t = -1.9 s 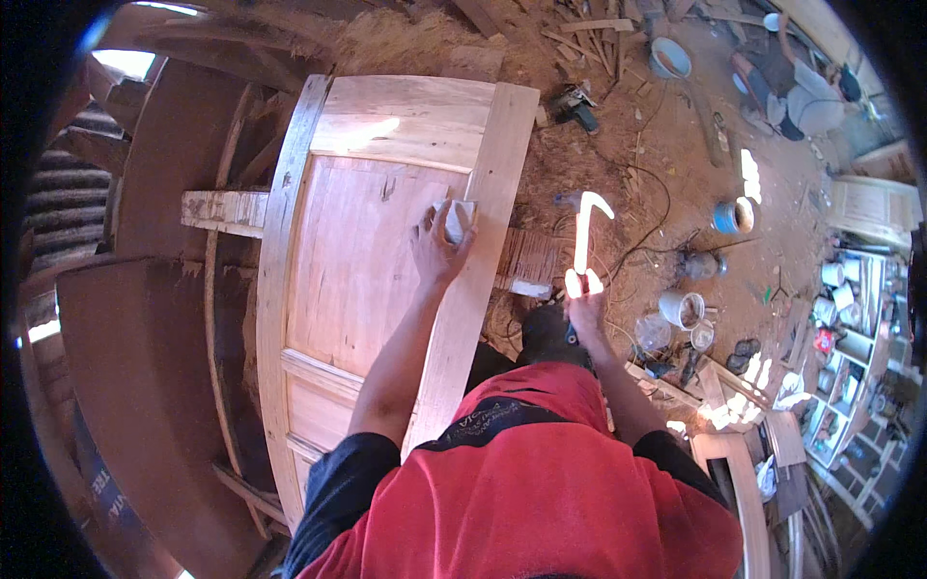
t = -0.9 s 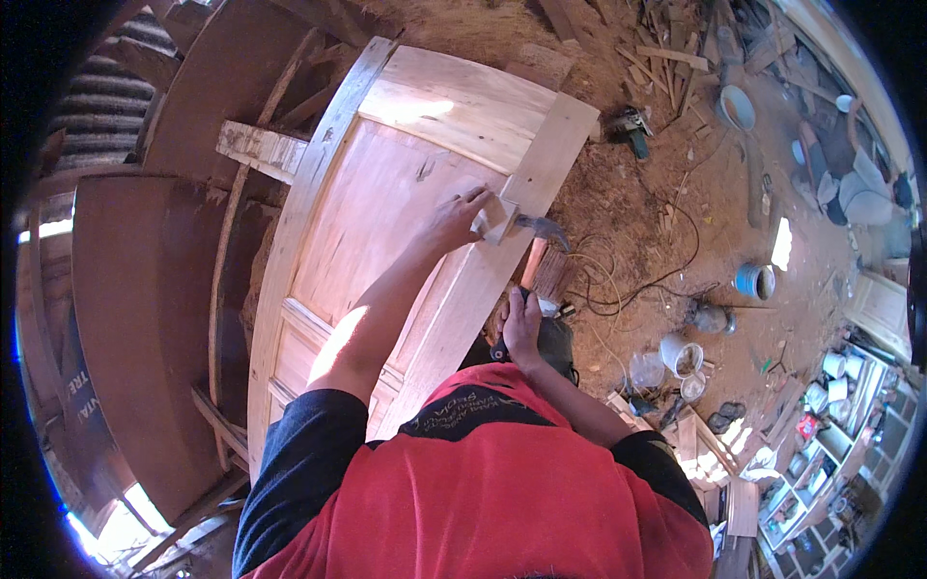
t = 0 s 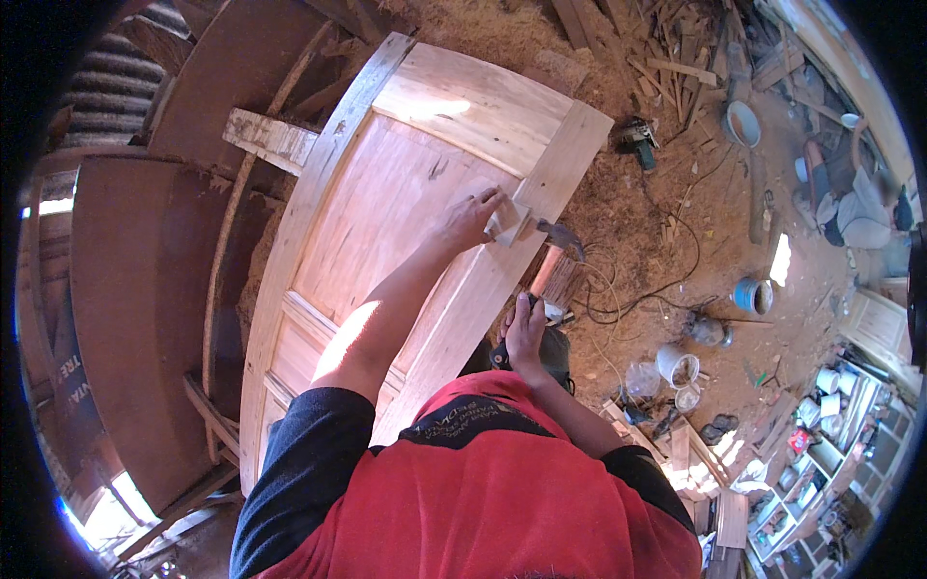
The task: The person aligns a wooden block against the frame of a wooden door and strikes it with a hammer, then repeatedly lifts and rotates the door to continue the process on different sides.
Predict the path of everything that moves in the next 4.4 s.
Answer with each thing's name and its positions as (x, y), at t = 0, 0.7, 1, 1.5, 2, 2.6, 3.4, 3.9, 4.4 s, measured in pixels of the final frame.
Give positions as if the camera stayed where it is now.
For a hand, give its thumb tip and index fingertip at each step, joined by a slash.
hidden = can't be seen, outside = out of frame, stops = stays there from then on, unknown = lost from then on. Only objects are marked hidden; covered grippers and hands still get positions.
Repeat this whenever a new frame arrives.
claw hammer with orange and black handle: (546, 271) (550, 272) (545, 272) (589, 280) (527, 308) (470, 344) (459, 335) (464, 343) (462, 377)
small wooden block: (508, 221) (509, 222) (510, 222) (496, 247) (431, 353) (430, 350) (430, 351) (433, 347) (409, 428)
right hand: (521, 294)/(519, 306) (520, 292)/(517, 304) (519, 294)/(516, 307) (570, 301)/(563, 311) (547, 319)/(558, 300) (485, 340)/(483, 316) (475, 334)/(476, 308) (481, 339)/(484, 316) (477, 383)/(484, 367)

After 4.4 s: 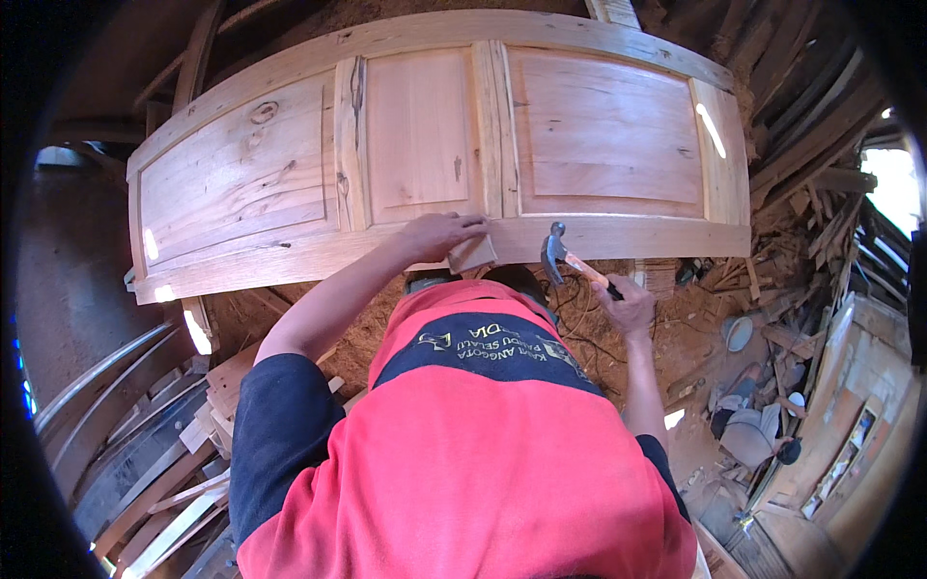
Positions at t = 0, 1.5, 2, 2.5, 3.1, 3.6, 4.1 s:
claw hammer with orange and black handle: (582, 268) (468, 287) (471, 276) (470, 270) (542, 257) (524, 278) (483, 313)
small wooden block: (472, 253) (436, 231) (437, 231) (438, 229) (418, 214) stops
left hand: (443, 247)/(482, 227) (414, 228)/(455, 211) (415, 226)/(456, 210) (416, 225)/(455, 210) (381, 194)/(382, 161) (401, 19)/(396, 18) (425, 47)/(433, 67)
right hand: (595, 284)/(609, 279) (490, 289)/(514, 276) (489, 287)/(512, 277) (485, 286)/(507, 276) (528, 277)/(527, 292) (506, 289)/(497, 312) (462, 315)/(449, 336)

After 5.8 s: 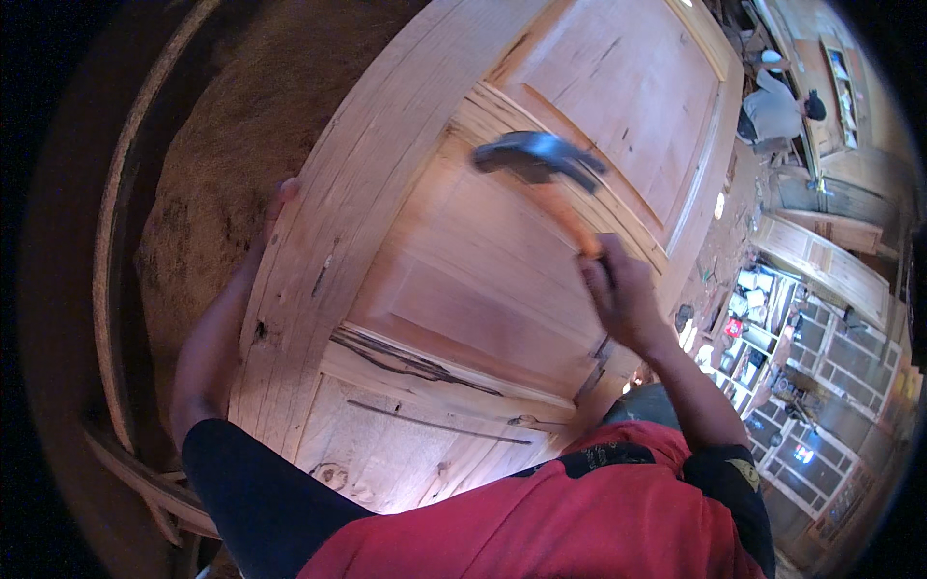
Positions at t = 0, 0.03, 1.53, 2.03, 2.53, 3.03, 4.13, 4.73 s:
claw hammer with orange and black handle: (568, 214) (595, 212) (703, 331) (683, 327) (631, 332) (603, 357) (602, 326) (730, 459)
small wooden block: (597, 376) (597, 376) (620, 393) (503, 520) (483, 547) (480, 568) stops
unpainted wooden three-panel door: (456, 297) (456, 297) (456, 297) (456, 297) (456, 297) (419, 369) (436, 385) (553, 559)
left hand: (310, 194)/(332, 191) (309, 194)/(330, 191) (606, 385)/(589, 371) (497, 499)/(473, 515) (480, 524)/(466, 547) (472, 541)/(467, 556) (474, 519)/(470, 488) outside
right hand: (580, 263)/(588, 249) (603, 261)/(611, 252) (692, 342)/(689, 350) (679, 325)/(665, 326) (637, 321)/(604, 313) (597, 367)/(588, 325) (604, 306)/(580, 298) (748, 449)/(727, 436)

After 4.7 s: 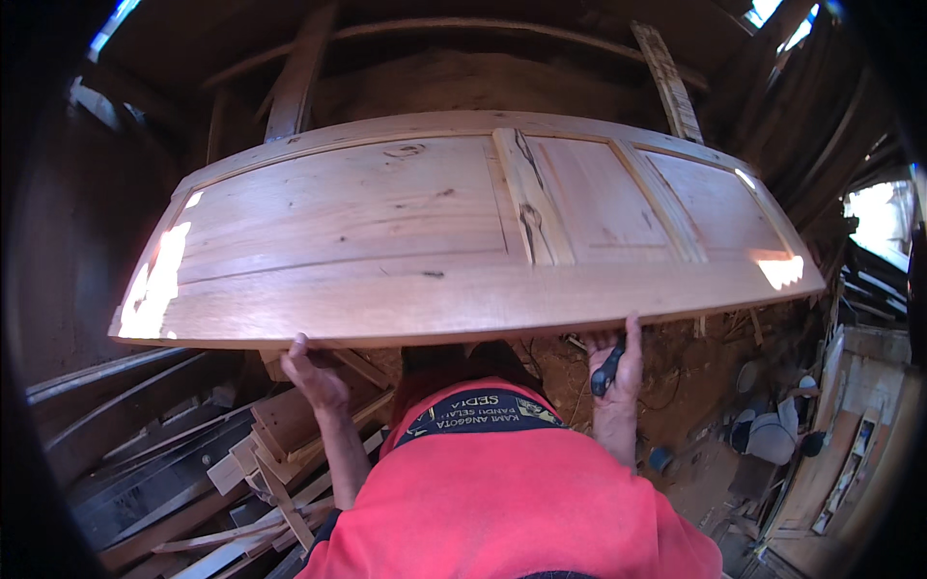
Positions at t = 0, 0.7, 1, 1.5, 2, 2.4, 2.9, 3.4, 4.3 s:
claw hammer with orange and black handle: (607, 371) (669, 101) (607, 156) (557, 124) (569, 137) (564, 126) (574, 127) (640, 63) (650, 59)
unpainted wooden three-panel door: (485, 210) (501, 50) (481, 53) (453, 54) (450, 50) (453, 48) (460, 46) (480, 40) (488, 46)
left hand: (300, 335)/(300, 321) outside outside outside outside outside outside outside outside
right hand: (635, 315)/(622, 306) (646, 80)/(634, 77) (590, 153)/(581, 165) (541, 119)/(531, 125) (543, 130)/(536, 137) (545, 125)/(541, 132) (555, 128)/(548, 135) (632, 88)/(645, 80) (646, 80)/(659, 63)

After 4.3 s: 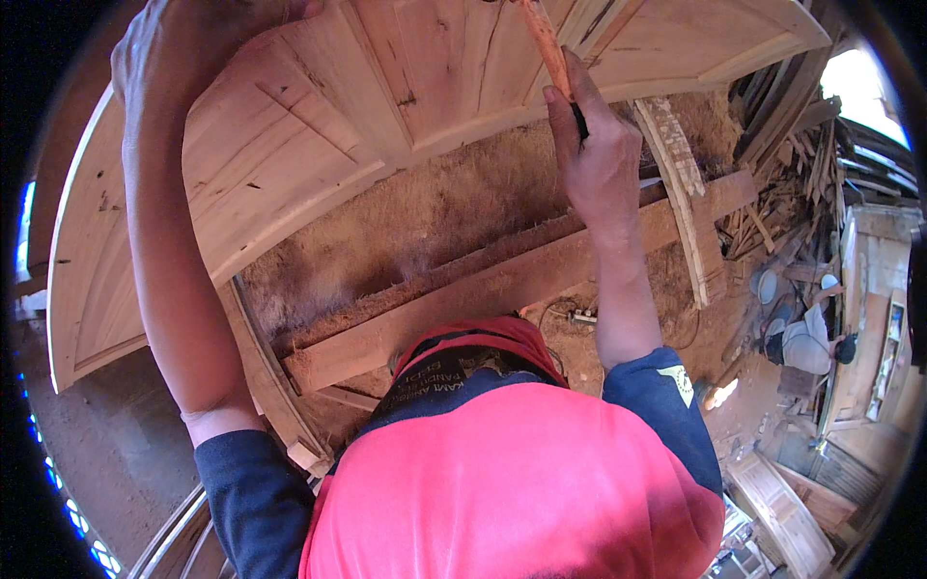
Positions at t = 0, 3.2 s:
claw hammer with orange and black handle: (550, 55) (817, 60)
unpainted wooden three-panel door: (355, 87) (337, 77)

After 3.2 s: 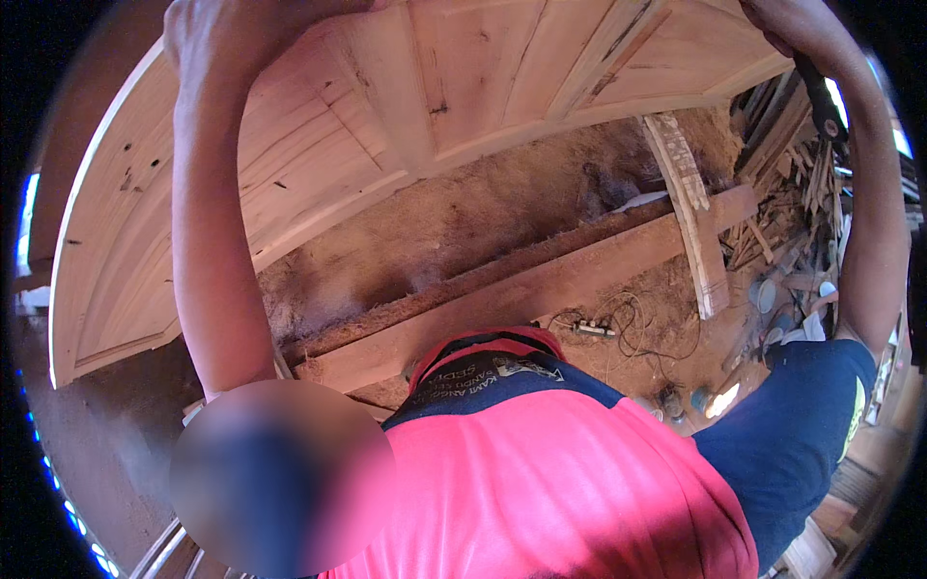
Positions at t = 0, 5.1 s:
claw hammer with orange and black handle: (815, 90) (365, 213)
unpainted wooden three-panel door: (384, 87) (335, 144)
left hand: outside (150, 175)/(68, 168)
right hand: outside (387, 219)/(382, 200)

